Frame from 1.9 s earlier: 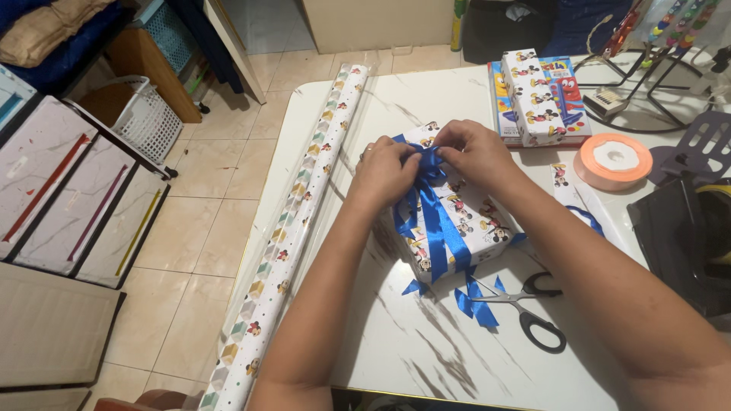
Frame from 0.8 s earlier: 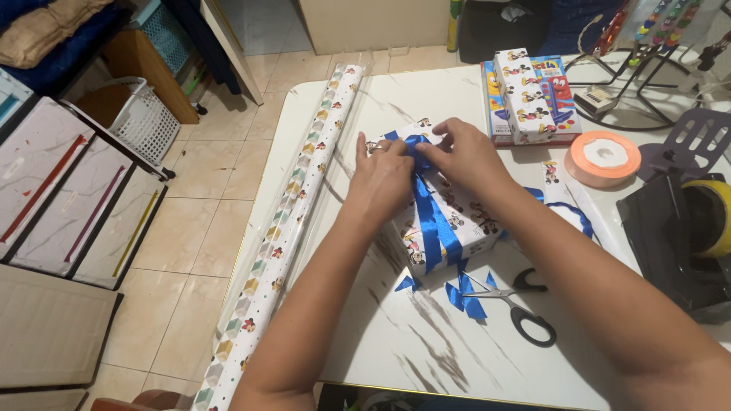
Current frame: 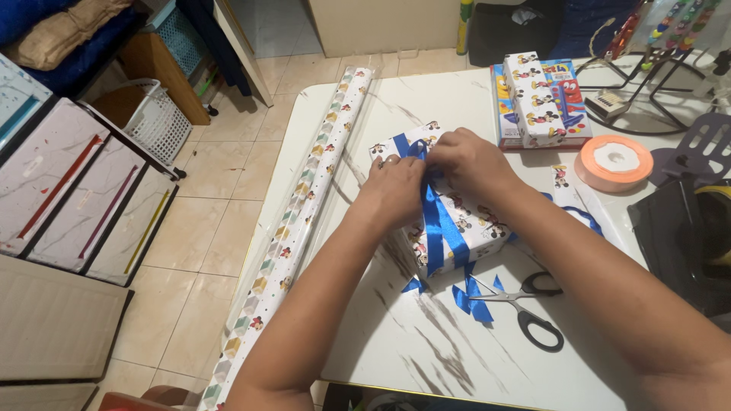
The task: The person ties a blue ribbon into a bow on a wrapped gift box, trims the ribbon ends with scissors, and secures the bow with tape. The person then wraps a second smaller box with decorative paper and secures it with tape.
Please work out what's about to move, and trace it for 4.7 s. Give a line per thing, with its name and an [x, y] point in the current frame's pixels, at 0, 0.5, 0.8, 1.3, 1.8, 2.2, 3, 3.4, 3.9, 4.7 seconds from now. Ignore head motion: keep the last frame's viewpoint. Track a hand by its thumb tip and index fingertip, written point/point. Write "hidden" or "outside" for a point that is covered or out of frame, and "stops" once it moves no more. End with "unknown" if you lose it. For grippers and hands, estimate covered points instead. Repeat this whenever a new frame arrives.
wrapped gift box with blue bow: [441, 205] [430, 198] [442, 101] [487, 46] [458, 70] [417, 104] [403, 129] stops
blue ribbon roll: [578, 224] [578, 224] [578, 224] [578, 224] [578, 224] [578, 224] [578, 224] [600, 224] [617, 196] [531, 116]
blue ribbon scrap: [477, 308] [477, 308] [477, 308] [477, 308] [477, 308] [477, 308] [487, 314] hidden hidden [474, 219]
left hand: [414, 196]/[418, 169] [371, 167]/[351, 165] [369, 120]/[362, 80] [540, 227]/[521, 141] [429, 46]/outside [366, 121]/[378, 136] [497, 346]/[481, 251] [494, 222]/[492, 175] [542, 216]/[599, 168] [531, 139]/[507, 64]
right hand: [439, 169]/[429, 164] [467, 187]/[481, 201] [496, 144]/[503, 117] [517, 117]/[524, 85] [494, 131]/[498, 95] [445, 126]/[449, 122] [630, 100]/[618, 88] [577, 236]/[584, 200] [573, 198]/[572, 144] [540, 137]/[536, 95]

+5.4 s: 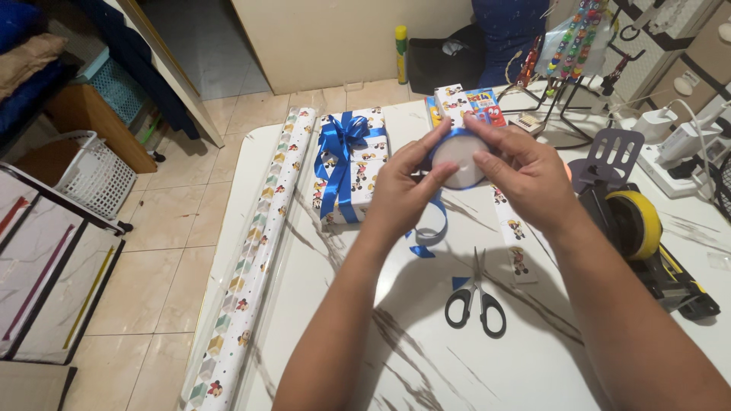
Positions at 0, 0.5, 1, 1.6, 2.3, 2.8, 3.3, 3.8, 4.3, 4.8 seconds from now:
blue ribbon roll: [459, 160] [451, 165] [472, 141] [495, 139] [488, 178] [488, 160] [483, 175] [487, 170] [524, 160] [541, 197]
left hand: [458, 170]/[448, 121] [452, 164]/[442, 145] [466, 140]/[452, 113] [477, 133]/[463, 115] [487, 173]/[485, 147] [476, 167]/[468, 130] [471, 164]/[470, 146] [479, 172]/[466, 141] [455, 192]/[501, 146] [501, 202]/[536, 178]
right hand: [476, 159]/[468, 124] [461, 162]/[461, 125] [489, 143]/[488, 103] [511, 138]/[510, 101] [490, 170]/[486, 133] [503, 152]/[494, 125] [485, 167]/[482, 147] [495, 174]/[496, 140] [531, 160]/[516, 126] [530, 191]/[503, 186]

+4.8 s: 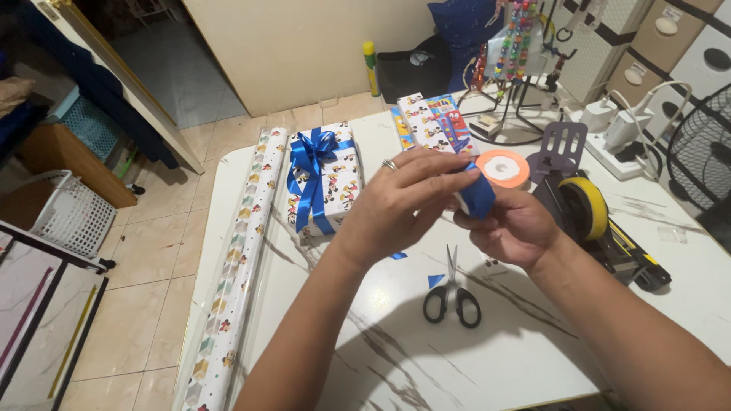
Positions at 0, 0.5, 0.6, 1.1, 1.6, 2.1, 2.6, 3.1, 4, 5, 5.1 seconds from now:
blue ribbon roll: [474, 192] [502, 212] [513, 217] [550, 214] [563, 210] [558, 217] [530, 227] [505, 224] [454, 188] [492, 191] [492, 191]
small narrow wrapped box: [424, 122] [424, 122] [424, 122] [424, 122] [424, 122] [424, 122] [424, 122] [424, 122] [424, 122] [402, 114] [383, 118]
left hand: [450, 200]/[474, 175] [483, 210]/[491, 201] [494, 216]/[503, 206] [534, 214]/[534, 198] [542, 209]/[547, 192] [533, 219]/[539, 200] [513, 230]/[522, 212] [493, 222]/[496, 204] [441, 180]/[436, 161] [411, 139]/[386, 105] [393, 147]/[370, 113]
right hand: [482, 188]/[459, 185] [505, 196]/[483, 207] [512, 199]/[491, 213] [624, 240]/[627, 246] [646, 269]/[640, 274] [666, 255]/[657, 251] [542, 226]/[532, 174] [519, 246]/[517, 208] [563, 242]/[605, 189] [435, 325]/[412, 284] [389, 337]/[365, 293]

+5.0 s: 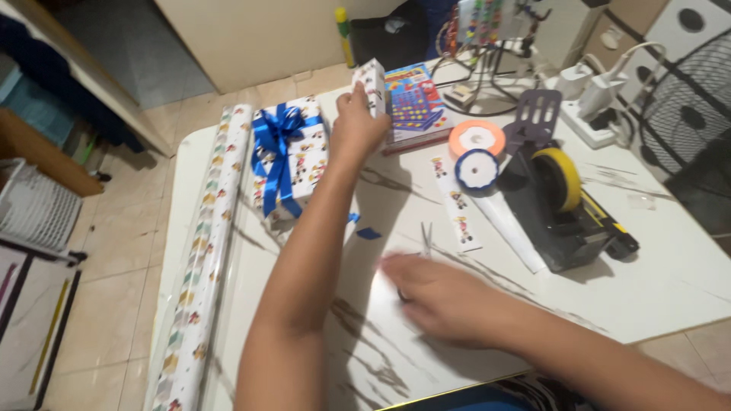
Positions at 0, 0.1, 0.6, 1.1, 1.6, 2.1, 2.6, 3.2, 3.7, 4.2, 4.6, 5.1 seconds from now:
small narrow wrapped box: [370, 91] [351, 96] [333, 171] [310, 183] [352, 205] [352, 253] stops
peach ribbon roll: [476, 138] [476, 138] [476, 138] [476, 138] [454, 141] [437, 100] [387, 150] [402, 184] [406, 174] [410, 172] [412, 178] [417, 169]
strip of wrapping paper: [455, 205] [455, 205] [429, 199] [406, 215] [406, 215] [406, 215] hidden hidden hidden hidden hidden hidden
blue ribbon scrap: [368, 233] [368, 233] [434, 185] [430, 192] [430, 192] [430, 192] [430, 192] hidden hidden hidden hidden hidden
left hand: [384, 119]/[356, 82] [364, 128]/[338, 92] [343, 213]/[330, 169] [331, 229]/[316, 180] [370, 244]/[361, 198] [410, 201]/[372, 146] [387, 170]/[370, 135] [391, 186]/[380, 142] [383, 186]/[384, 158] [376, 179]/[379, 167] [378, 179]/[375, 176] [382, 173]/[379, 172]
right hand: [411, 311]/[387, 270] [365, 325]/[339, 282] [391, 205]/[397, 169] [357, 249]/[353, 238] [450, 155]/[470, 143] [427, 96]/[432, 82] [412, 145]/[400, 130] [424, 181]/[408, 160] [431, 187]/[429, 161] [429, 187]/[431, 162] [426, 191]/[426, 168] [427, 175]/[432, 153]

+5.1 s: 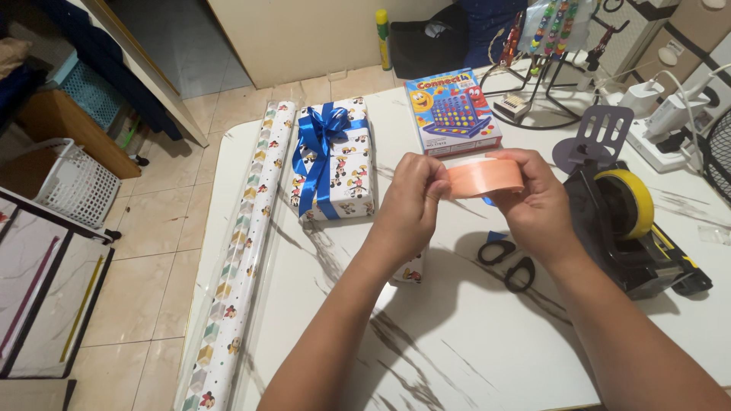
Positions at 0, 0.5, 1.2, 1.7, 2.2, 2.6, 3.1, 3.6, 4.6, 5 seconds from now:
peach ribbon roll: [483, 178] [477, 183] [478, 188] [472, 197] [477, 198] [479, 196] [478, 196] [480, 197] [468, 168] [427, 163]
left hand: [443, 180]/[440, 179] [449, 186]/[438, 184] [453, 189]/[447, 167] [449, 200]/[456, 190] [449, 203]/[457, 190] [453, 202]/[459, 190] [452, 202]/[458, 191] [449, 204]/[452, 194] [445, 186]/[433, 154] [420, 173]/[402, 151]
right hand: [487, 185]/[494, 161] [477, 204]/[490, 164] [478, 197]/[489, 173] [473, 207]/[482, 181] [474, 207]/[481, 181] [475, 204]/[481, 182] [474, 204]/[482, 181] [475, 207]/[483, 182] [524, 164]/[511, 152] [497, 259]/[516, 244]

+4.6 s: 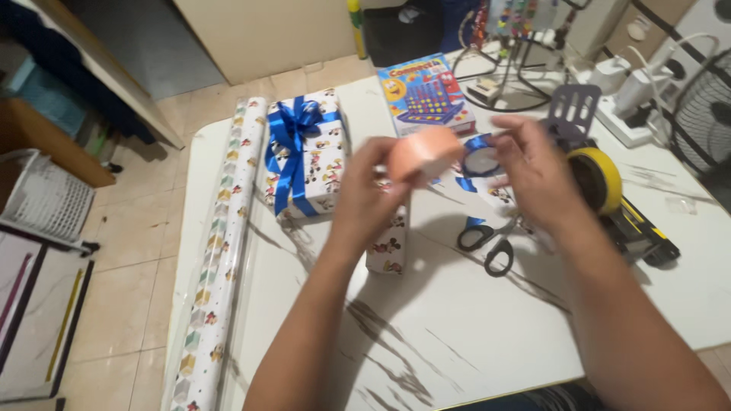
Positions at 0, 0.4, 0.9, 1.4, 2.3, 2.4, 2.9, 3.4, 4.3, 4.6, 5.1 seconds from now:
black-handled scissors: [495, 240] [477, 244] [491, 262] [476, 261] [431, 207] [429, 207] [430, 210] [431, 207] [434, 195] [438, 193] [450, 186]
peach ribbon roll: [424, 155] [390, 149] [379, 139] [378, 139] [393, 142] [393, 142] [396, 143] [397, 146] [420, 153] [425, 158] [416, 161]
left hand: [419, 176]/[406, 145] [394, 165]/[374, 143] [381, 158]/[360, 140] [377, 158]/[361, 139] [388, 165]/[374, 139] [391, 162]/[374, 139] [395, 161]/[378, 140] [395, 165]/[380, 142] [414, 175]/[396, 148] [415, 185]/[403, 150] [416, 174]/[397, 154]
right hand: [495, 149]/[484, 139] [478, 245]/[496, 229] [507, 261]/[495, 224] [518, 280]/[482, 238] [457, 213]/[427, 200] [456, 215]/[425, 203] [457, 217]/[425, 207] [459, 212]/[430, 201] [482, 195]/[428, 189] [473, 201]/[433, 187] [456, 205]/[439, 179]

